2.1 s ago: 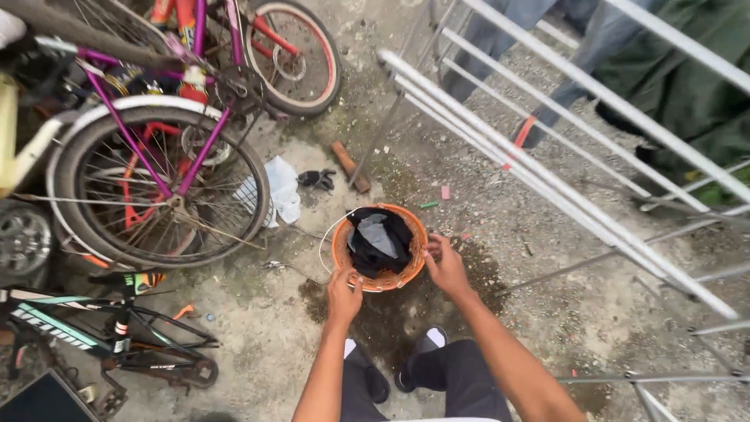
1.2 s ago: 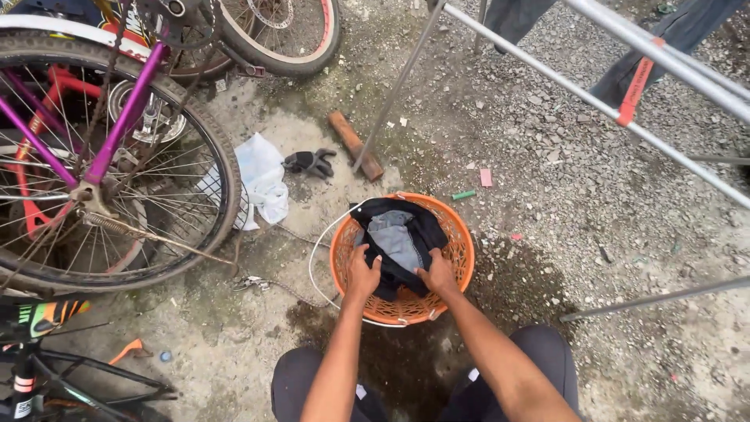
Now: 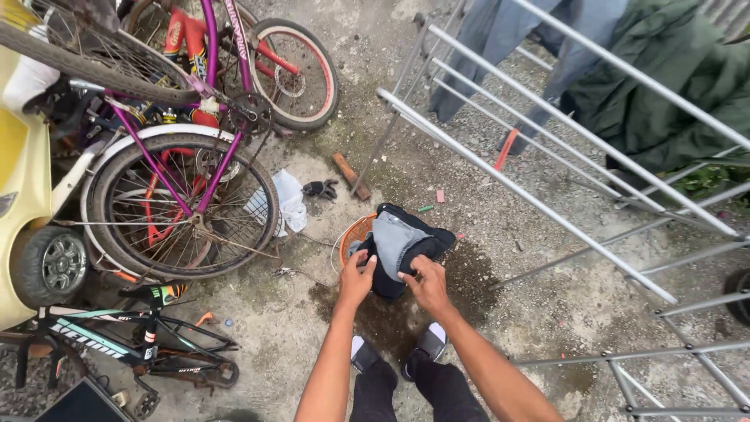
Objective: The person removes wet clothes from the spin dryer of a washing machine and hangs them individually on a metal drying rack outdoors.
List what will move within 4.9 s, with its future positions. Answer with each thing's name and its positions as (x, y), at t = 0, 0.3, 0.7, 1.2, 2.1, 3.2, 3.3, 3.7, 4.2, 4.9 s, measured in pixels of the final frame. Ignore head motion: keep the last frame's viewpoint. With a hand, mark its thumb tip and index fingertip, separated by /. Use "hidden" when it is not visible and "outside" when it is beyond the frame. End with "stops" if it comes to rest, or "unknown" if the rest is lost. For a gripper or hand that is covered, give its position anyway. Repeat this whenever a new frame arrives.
dark navy pants: (401, 247) (417, 245) (414, 251) (424, 217) (553, 131) outside (589, 9) (564, 44) (556, 43) (555, 46)
left hand: (375, 257)/(367, 252) (418, 244)/(397, 236) (417, 230)/(398, 228) (390, 190)/(399, 199) (538, 12)/(544, 61) outside outside outside (485, 16)/outside (443, 93)/(428, 95)
right hand: (398, 274)/(413, 273) (389, 287)/(406, 285) (379, 300)/(396, 294) (430, 272)/(427, 249) (582, 158)/(526, 138) outside outside/(658, 13) (627, 33)/(693, 5) (619, 46)/(639, 33) (560, 158)/(554, 174)

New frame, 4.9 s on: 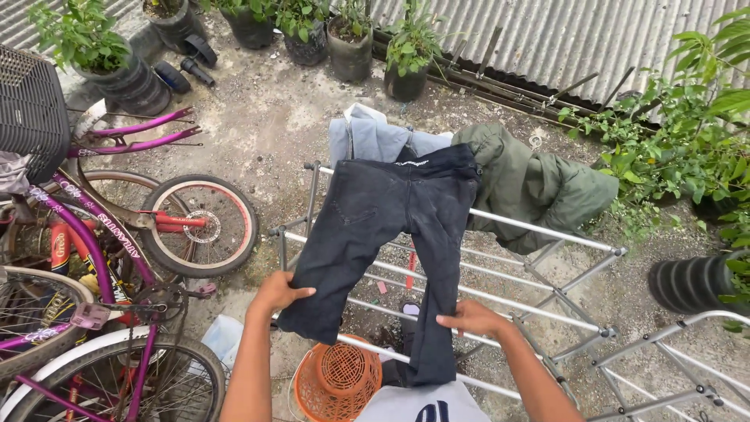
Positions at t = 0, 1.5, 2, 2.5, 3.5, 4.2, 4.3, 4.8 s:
dark navy pants: (398, 223) (406, 195) (402, 200) (403, 200) (402, 194) (414, 191) (411, 201) (400, 200)
left hand: (315, 291)/(306, 286) (308, 207)/(298, 201) (301, 263)/(270, 251) (303, 316)/(268, 298) (296, 168)/(295, 172) (342, 130)/(334, 127) (346, 163)/(339, 159) (334, 221)/(302, 207)
right hand: (436, 320)/(441, 321) (451, 234)/(463, 235) (478, 306)/(487, 324) (444, 359)/(458, 353) (490, 211)/(494, 208) (446, 265)/(449, 262) (446, 272)/(445, 266) (445, 216)/(456, 225)

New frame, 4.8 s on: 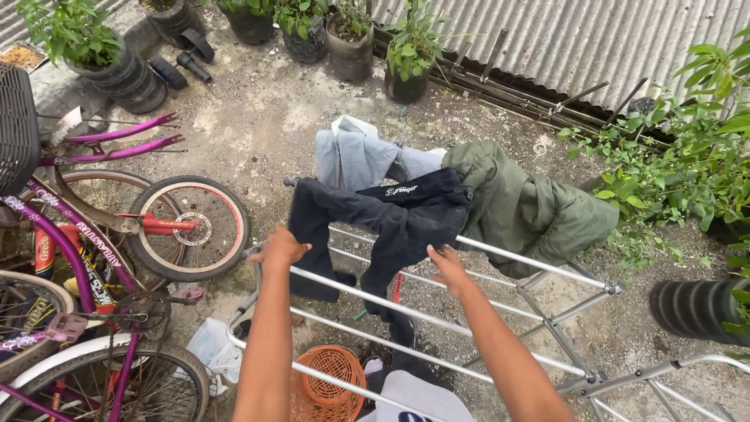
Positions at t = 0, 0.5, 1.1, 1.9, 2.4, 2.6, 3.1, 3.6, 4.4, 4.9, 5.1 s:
left hand: (310, 244)/(279, 228) (307, 195)/(297, 195) (292, 196)/(293, 199) (299, 218)/(289, 211) (302, 300)/(302, 291) (300, 349)/(302, 340) outside outside outside outside outside/(291, 421)
right hand: (428, 244)/(442, 250) (426, 242)/(429, 248) (452, 205)/(471, 178) (448, 214)/(449, 212) (461, 300)/(461, 290) (452, 341)/(453, 330) outside/(445, 414) outside outside (345, 421)/(340, 417) (344, 421)/(340, 417)

